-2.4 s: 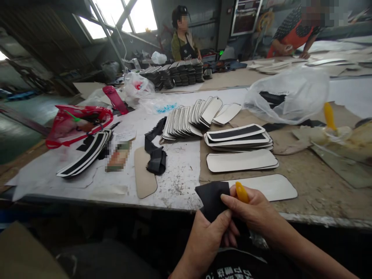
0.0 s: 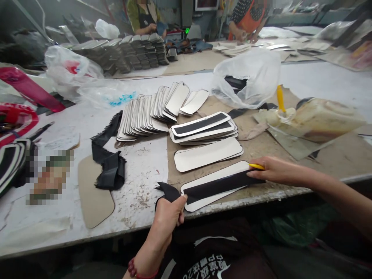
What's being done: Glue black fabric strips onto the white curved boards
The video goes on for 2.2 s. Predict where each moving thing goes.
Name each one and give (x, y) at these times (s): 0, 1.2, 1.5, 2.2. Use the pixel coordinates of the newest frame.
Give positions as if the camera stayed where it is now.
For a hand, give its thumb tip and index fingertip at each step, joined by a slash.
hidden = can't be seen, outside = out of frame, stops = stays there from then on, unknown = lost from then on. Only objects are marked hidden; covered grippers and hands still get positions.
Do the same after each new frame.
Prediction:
yellow-handled glue brush: (259, 167) (263, 163) (260, 163) (279, 182)
bunch of black fabric strips: (169, 194) (171, 192) (171, 191) (160, 203)
left hand: (186, 194)/(183, 220) (190, 192)/(185, 220) (188, 192)/(185, 220) (173, 199)/(171, 215)
right hand: (247, 173)/(255, 178) (241, 169)/(247, 168) (250, 161)/(254, 165) (251, 167)/(260, 175)

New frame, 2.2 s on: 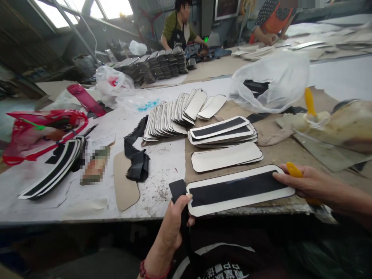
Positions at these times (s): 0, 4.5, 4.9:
yellow-handled glue brush: (305, 190) (329, 167) (284, 145)
bunch of black fabric strips: (180, 195) (193, 184) (187, 183)
white curved board: (239, 191) (223, 127) (223, 127)
black fabric strip: (238, 189) (224, 127) (224, 127)
left hand: (191, 194)/(188, 207) (206, 192)/(204, 209) (202, 186)/(197, 208)
right hand: (272, 172)/(282, 182) (326, 148)/(311, 166) (267, 143)/(276, 152)

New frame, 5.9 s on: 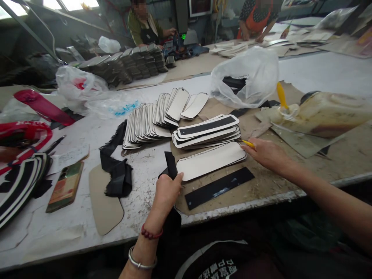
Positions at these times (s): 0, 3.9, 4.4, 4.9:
yellow-handled glue brush: (251, 145) (351, 185) (361, 135) (304, 177)
bunch of black fabric strips: (171, 169) hidden (164, 198) (185, 208)
white curved board: (210, 160) (230, 181) stops
black fabric strip: (219, 188) (291, 188) (259, 168) (208, 183)
right hand: (243, 147)/(249, 150) (336, 187)/(331, 191) (294, 156)/(300, 162) (240, 159)/(250, 163)

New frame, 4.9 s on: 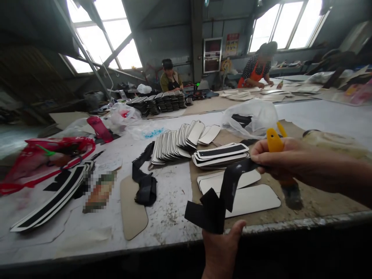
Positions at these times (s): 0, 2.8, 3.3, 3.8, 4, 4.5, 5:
yellow-handled glue brush: (283, 167) (316, 172) (315, 199) (300, 202) (293, 202) (274, 191) (263, 191)
bunch of black fabric strips: (208, 215) hidden (227, 198) (225, 202) (223, 202) (202, 219) (180, 219)
black fabric strip: (232, 180) (277, 192) (259, 201) (251, 212) (245, 212) (233, 221) (228, 212)
right hand: (252, 159)/(258, 164) (280, 175)/(281, 183) (279, 173)/(275, 187) (272, 190)/(272, 197) (266, 196)/(264, 196) (262, 199)/(266, 202) (256, 199)/(255, 200)

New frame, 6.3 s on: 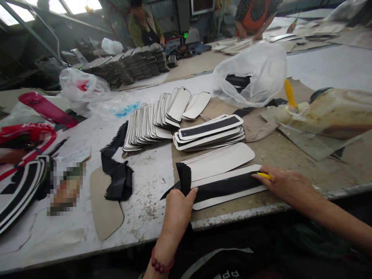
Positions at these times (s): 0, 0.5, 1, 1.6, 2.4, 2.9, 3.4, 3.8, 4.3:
yellow-handled glue brush: (269, 177) (265, 178) (262, 177) (261, 177) (265, 173) (265, 172) (264, 170) (271, 168) (288, 169)
bunch of black fabric strips: (183, 181) (180, 182) (178, 187) (175, 189) (177, 189) (177, 189) (177, 188) (178, 187) (171, 193)
left hand: (196, 189)/(184, 204) (194, 186)/(187, 205) (197, 191)/(188, 215) (196, 194)/(189, 213) (198, 192)/(190, 218) (198, 193)/(191, 217) (199, 193)/(191, 217) (200, 192)/(191, 218) (195, 195)/(188, 213)
right hand: (257, 175)/(262, 176) (258, 176)/(260, 178) (257, 175)/(260, 178) (256, 175)/(261, 178) (257, 172)/(262, 174) (257, 173)/(261, 175) (257, 172)/(259, 174) (264, 169)/(270, 171) (260, 172)/(274, 176)

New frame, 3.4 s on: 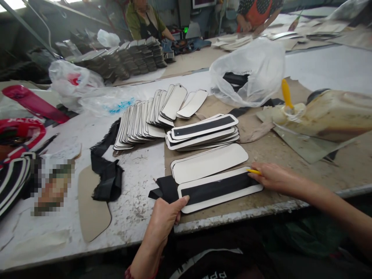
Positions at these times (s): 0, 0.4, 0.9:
yellow-handled glue brush: (257, 172) (264, 171) (280, 172)
bunch of black fabric strips: (166, 190) (167, 189) (160, 195)
right hand: (250, 174)/(252, 176) (257, 172)/(262, 173) (252, 174)/(266, 179)

